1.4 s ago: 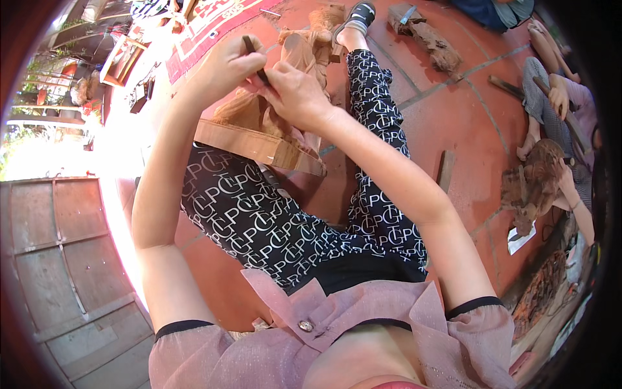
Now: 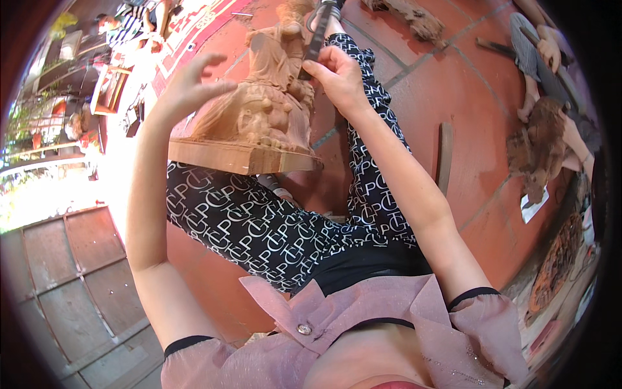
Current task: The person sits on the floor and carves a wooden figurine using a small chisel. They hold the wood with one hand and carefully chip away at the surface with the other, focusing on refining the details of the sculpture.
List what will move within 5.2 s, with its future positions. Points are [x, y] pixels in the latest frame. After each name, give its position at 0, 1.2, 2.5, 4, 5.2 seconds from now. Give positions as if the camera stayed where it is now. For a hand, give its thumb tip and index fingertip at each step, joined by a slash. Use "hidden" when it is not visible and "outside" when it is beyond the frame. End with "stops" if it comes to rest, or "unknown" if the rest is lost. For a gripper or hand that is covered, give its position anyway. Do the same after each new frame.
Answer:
small flat metal chisel: [317, 39] [313, 106] [319, 127] [302, 129] [308, 134]
left hand: [232, 86]/[223, 57] [242, 93]/[241, 88] [328, 154]/[342, 141] [295, 128]/[313, 116] [306, 133]/[315, 124]
right hand: [305, 63]/[312, 66] [295, 108]/[301, 109] [326, 119]/[312, 108] [303, 128]/[291, 114] [309, 133]/[299, 117]

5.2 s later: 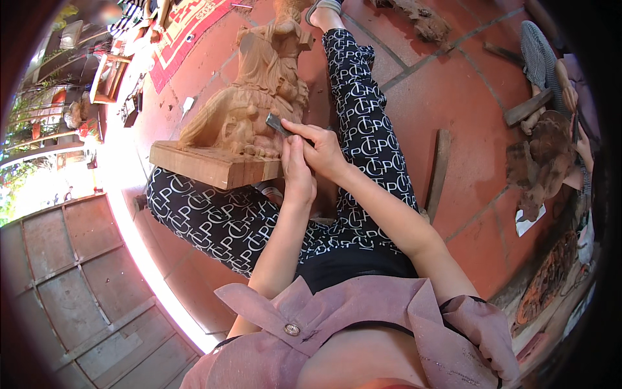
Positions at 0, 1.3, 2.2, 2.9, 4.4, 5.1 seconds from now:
small flat metal chisel: [294, 138] [300, 137] [296, 129] [299, 123] [301, 119] [312, 119]
left hand: [293, 137]/[302, 127] [299, 137]/[310, 133] [297, 130]/[306, 127] [300, 120]/[312, 115] [305, 120]/[321, 114] [314, 124]/[330, 120]
right hand: [295, 137]/[285, 120] [300, 137]/[291, 121] [299, 130]/[284, 117] [301, 123]/[286, 112] [302, 121]/[287, 110] [312, 123]/[301, 109]

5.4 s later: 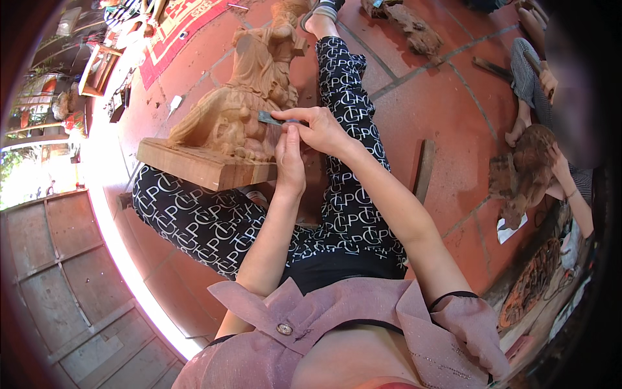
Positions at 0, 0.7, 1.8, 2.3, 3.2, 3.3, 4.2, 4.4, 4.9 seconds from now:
small flat metal chisel: [289, 124] [289, 127] [292, 129] [279, 127] [294, 124] [296, 126] [306, 114] stops
left hand: [289, 127]/[305, 122] [284, 128]/[302, 121] [272, 132]/[288, 119] [169, 123]/[187, 104] [222, 80]/[226, 82] [221, 81]/[226, 82] [231, 80]/[232, 81] [226, 84]/[230, 86] [229, 79]/[232, 80]
right hand: [291, 126]/[279, 114] [292, 127]/[281, 117] [277, 129]/[277, 117] [268, 130]/[269, 129] [279, 122]/[279, 117] [281, 125]/[280, 121] [287, 111]/[287, 110] [281, 115]/[279, 116] [283, 115]/[283, 116]

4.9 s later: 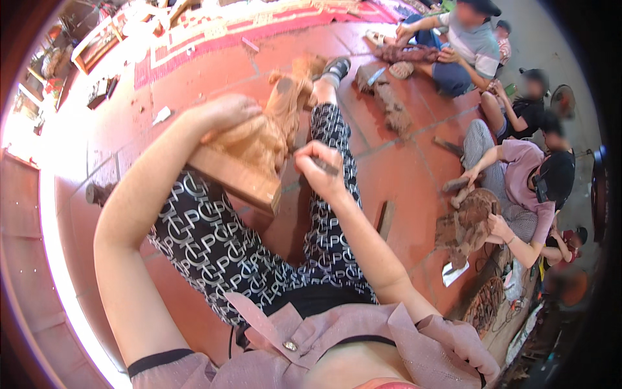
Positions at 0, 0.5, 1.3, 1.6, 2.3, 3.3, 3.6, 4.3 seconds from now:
small flat metal chisel: [317, 161] [317, 169] [323, 162] [317, 161] [307, 171] stops
left hand: [259, 111]/[254, 113] [256, 110]/[253, 112] [262, 115]/[257, 115] [255, 116]/[251, 118] [252, 115]/[248, 118] stops
right hand: [301, 158]/[299, 159] [306, 163]/[302, 157] [307, 155]/[304, 155] [302, 154]/[300, 156] [286, 161]/[288, 163] [287, 161]/[291, 165] [282, 163]/[289, 166] [283, 166]/[291, 168]

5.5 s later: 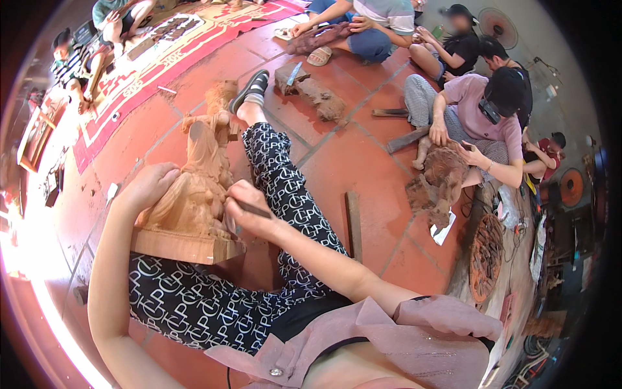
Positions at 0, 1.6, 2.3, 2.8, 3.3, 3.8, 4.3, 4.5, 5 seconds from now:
small flat metal chisel: [248, 207] [261, 194] [252, 181] [250, 187] [250, 184] [250, 180] [255, 178] [250, 180] [249, 177]
right hand: [229, 201]/[232, 202] [238, 192]/[234, 194] [226, 193]/[227, 199] [224, 200]/[227, 204] [225, 195]/[226, 202] [224, 192]/[224, 198] stops

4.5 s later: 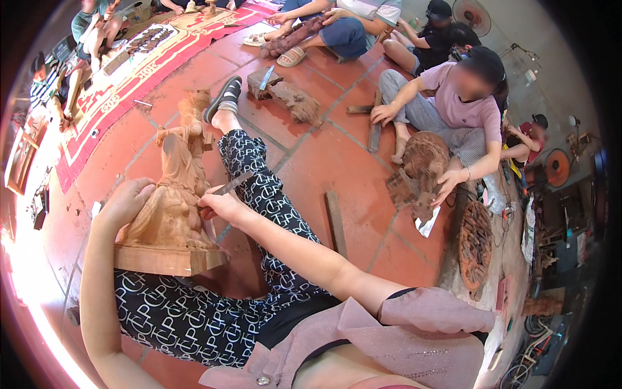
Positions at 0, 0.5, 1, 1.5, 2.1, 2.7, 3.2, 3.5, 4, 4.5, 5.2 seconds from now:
small flat metal chisel: [226, 188] [226, 185] [233, 183] [223, 186] [223, 189] [225, 188] [228, 189] [229, 191] [224, 197] [222, 201] [219, 206]

